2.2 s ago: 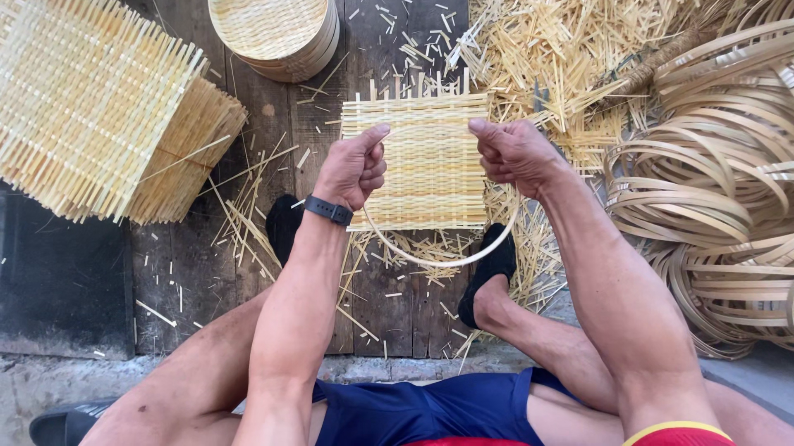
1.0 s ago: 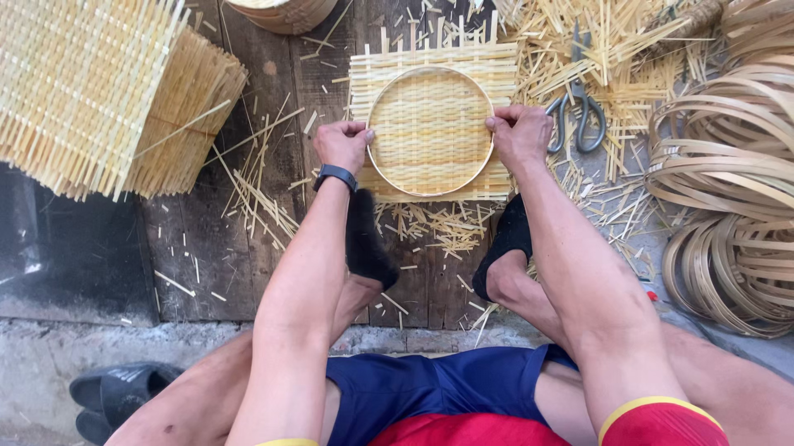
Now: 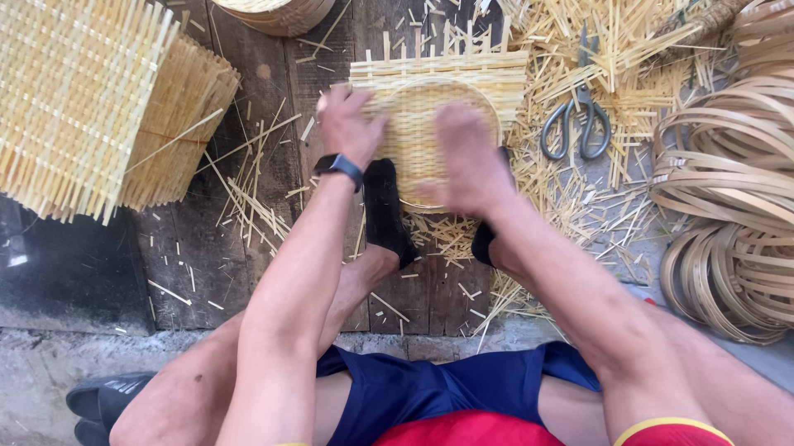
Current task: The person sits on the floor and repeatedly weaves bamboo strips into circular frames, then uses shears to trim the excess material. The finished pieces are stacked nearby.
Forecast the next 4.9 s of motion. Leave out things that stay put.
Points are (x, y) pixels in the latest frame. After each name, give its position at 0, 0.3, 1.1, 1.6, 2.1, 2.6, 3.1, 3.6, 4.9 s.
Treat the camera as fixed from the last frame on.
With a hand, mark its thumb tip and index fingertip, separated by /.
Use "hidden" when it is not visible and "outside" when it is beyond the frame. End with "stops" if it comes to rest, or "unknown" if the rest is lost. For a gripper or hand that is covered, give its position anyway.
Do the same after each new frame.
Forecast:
thin bamboo hoop: (434, 144) (446, 131) (443, 132) (443, 130) (440, 135) (437, 142) (459, 143) (431, 148) (454, 153)
woven bamboo mat: (432, 130) (451, 122) (441, 139) (441, 142) (437, 142) (436, 141) (468, 146) (435, 143) (451, 157)
round wooden mold with handle: hidden hidden hidden hidden hidden hidden (458, 134) (431, 146) (455, 152)
metal shears: (579, 105) (579, 105) (579, 105) (579, 105) (579, 105) (579, 105) (579, 105) (590, 142) (528, 140)
left hand: (384, 124)/(375, 110) (433, 69)/(432, 65) (437, 58)/(427, 73) (418, 55)/(401, 43) (386, 95)/(384, 111) (410, 100)/(377, 62) (419, 183)/(446, 162) (451, 181)/(417, 112) (468, 179)/(435, 111)
right hand: (429, 181)/(449, 115) (404, 195)/(403, 145) (473, 61)/(472, 87) (433, 50)/(444, 77) (400, 64)/(421, 76) (535, 80)/(553, 58) (576, 169)/(596, 154) (569, 178)/(571, 170) (535, 165)/(559, 148)

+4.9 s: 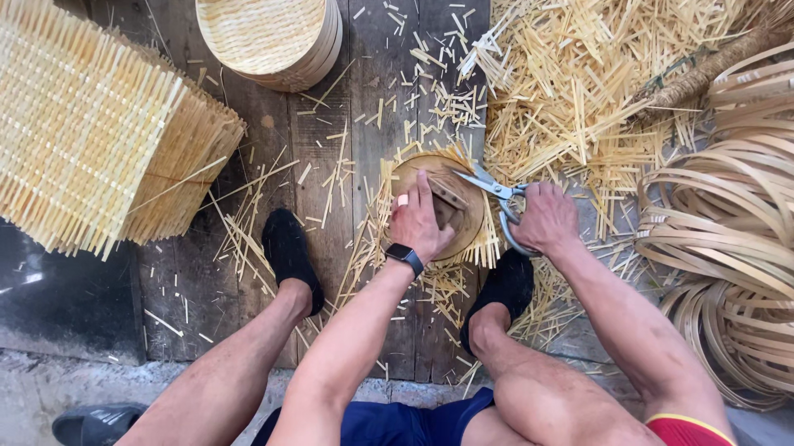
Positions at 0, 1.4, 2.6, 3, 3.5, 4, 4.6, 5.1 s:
metal shears: (504, 198) (515, 192) (513, 193) (512, 194) (498, 184) (502, 185) (508, 190) (522, 182)
left hand: (450, 229)/(417, 168) (448, 232)/(451, 202) (434, 234)/(418, 172) (424, 238)/(438, 175) (459, 228)/(437, 187) (443, 248)/(452, 208) (460, 241)/(444, 176) (440, 255)/(460, 197)
right hand: (517, 216)/(540, 200) (520, 192)/(537, 188) (512, 196)/(530, 187) (514, 201)/(531, 184) (509, 198)/(535, 178) (518, 193)/(534, 181) (517, 201)/(537, 180) (538, 194)/(552, 199)

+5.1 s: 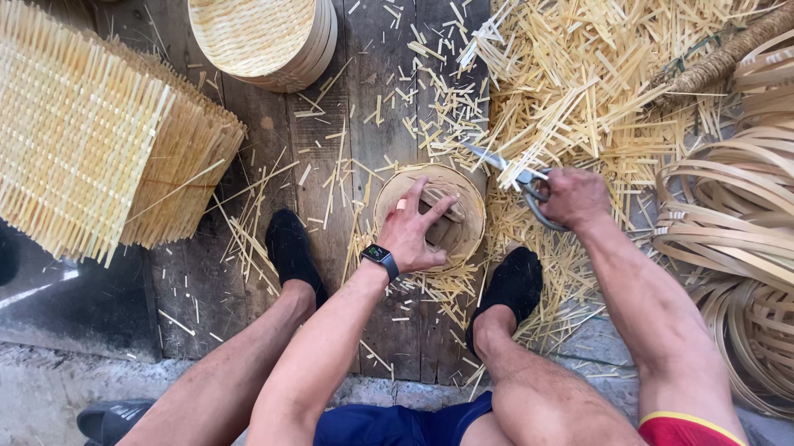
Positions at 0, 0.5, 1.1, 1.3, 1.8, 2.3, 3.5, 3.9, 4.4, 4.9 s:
thin bamboo hoop: (429, 219) (432, 218) (447, 223) (449, 220) (444, 220) (447, 203) (447, 182) (366, 177) (401, 197) (419, 186)
woven bamboo mat: (429, 219) (432, 218) (447, 223) (449, 220) (444, 220) (447, 203) (441, 173) (366, 177) (401, 197) (419, 180)
round wooden mold with handle: (432, 219) (434, 218) (444, 228) (446, 224) (443, 222) (446, 200) (468, 191) (477, 200) (488, 206) (470, 204)
metal shears: (524, 178) (531, 167) (584, 152) stops
left hand: (439, 258)/(456, 199) (439, 247)/(453, 192) (451, 173)/(445, 165) (453, 173)/(447, 163) (400, 205)/(395, 199) (402, 224)/(401, 222) (408, 164)/(418, 161) (291, 144)/(313, 165) (336, 152)/(349, 151) (444, 222)/(433, 189)
right hand: (544, 189)/(559, 193) (538, 185)/(562, 185) (488, 208)/(492, 206) (491, 206)/(497, 203) (491, 227)/(489, 225) (482, 237)/(477, 234) (471, 223)/(506, 185) (507, 226)/(492, 204) (525, 226)/(527, 201) (512, 229)/(507, 218)

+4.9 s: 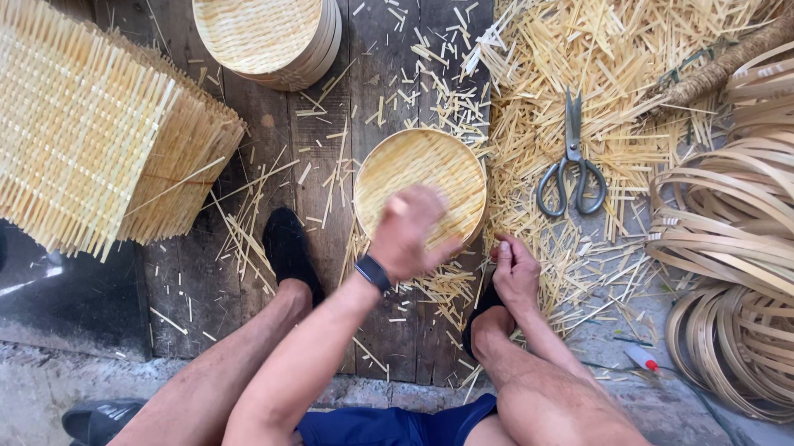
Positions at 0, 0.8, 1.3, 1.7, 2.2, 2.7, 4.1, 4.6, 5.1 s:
thin bamboo hoop: (421, 192) (263, 9) (263, 6) (268, 36) stops
woven bamboo mat: (421, 186) (262, 9) (262, 6) (267, 37) stops
round wooden mold with handle: (465, 217) (439, 214) (439, 214) (439, 214) hidden hidden hidden hidden hidden
woven bamboo mat: (68, 126) (68, 126) (68, 126) (73, 129) (401, 175) (437, 214) stops
thin bamboo hoop: hidden hidden hidden hidden hidden hidden (580, 225) (463, 247) (439, 213)
left hand: (441, 230)/(432, 198) (280, 77)/(292, 64) (289, 88)/(282, 52) (152, 158)/(121, 128) (395, 261)/(414, 241) (377, 215)/(362, 204) (418, 167)/(454, 172) (370, 175)/(379, 195) (372, 192)/(371, 185)
right hand: (504, 243)/(499, 233) (501, 258)/(499, 251) (500, 257)/(498, 252) (499, 259)/(499, 254) (527, 232)/(509, 227) (496, 227)/(497, 213) (630, 353)/(632, 338) (536, 208)/(524, 183) (504, 203)/(508, 190)

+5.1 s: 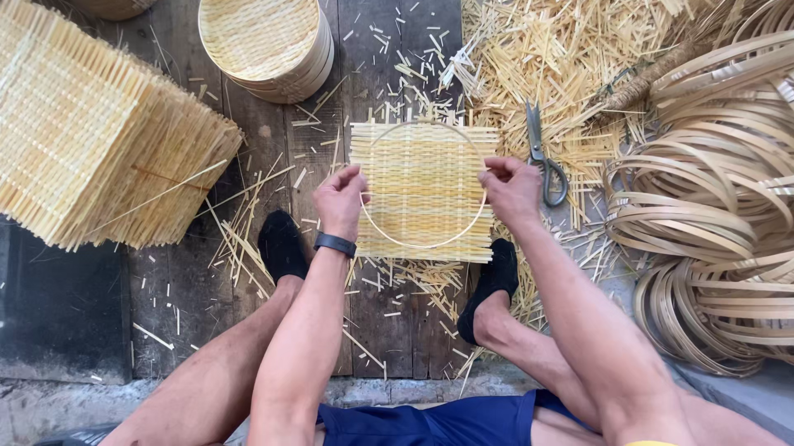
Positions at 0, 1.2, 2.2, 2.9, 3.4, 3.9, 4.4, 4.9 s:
thin bamboo hoop: (424, 185) (419, 201) (415, 204) (417, 205) (430, 191) (426, 197) (421, 199) (421, 200)
left hand: (360, 170)/(358, 164) (362, 194)/(356, 189) (357, 200)/(348, 197) (366, 192)/(355, 180) (425, 141)/(421, 140) (426, 134)/(421, 140) (423, 131)/(414, 143) (414, 128)/(394, 158)
right hand: (482, 172)/(484, 161) (475, 190)/(482, 180) (470, 200)/(483, 200) (443, 208)/(459, 188) (395, 250)/(396, 206) (446, 145)/(443, 148) (452, 141)/(452, 172) (568, 167)/(579, 184)

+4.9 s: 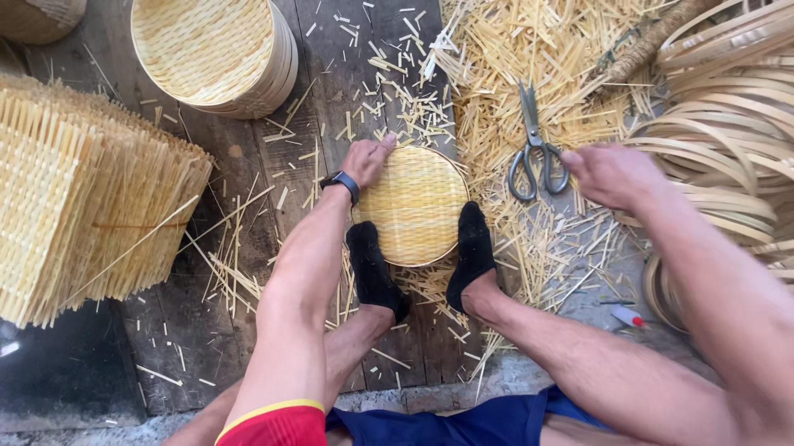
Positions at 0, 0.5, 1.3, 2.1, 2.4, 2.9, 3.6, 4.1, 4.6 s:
round wooden mold with handle: hidden (421, 167) (409, 190) (409, 204) (417, 207) (422, 217) stops
metal shears: (535, 146) (535, 146) (541, 178) (495, 200) (490, 193) (502, 179) (483, 185) stops
woven bamboo mat: (412, 207) (444, 190) (411, 193) (407, 208) (417, 210) (420, 217) stops
thin bamboo hoop: (412, 206) (439, 193) (406, 192) (404, 206) (415, 208) (420, 217) stops
left hand: (392, 132)/(378, 164) (419, 219)/(404, 205) (430, 212)/(380, 163) (440, 229)/(394, 171) (444, 228)/(413, 177) (440, 245)/(431, 186) (437, 234)/(404, 179) (420, 243)/(431, 184) (449, 227)/(381, 191)
right hand: (563, 155)/(578, 168) (595, 225)/(603, 232) (520, 209)/(527, 205) (485, 220)/(517, 204) (504, 203)/(516, 196) (507, 188)/(527, 184) (507, 188)/(517, 177) (502, 184)/(514, 178) (496, 192)/(513, 176)

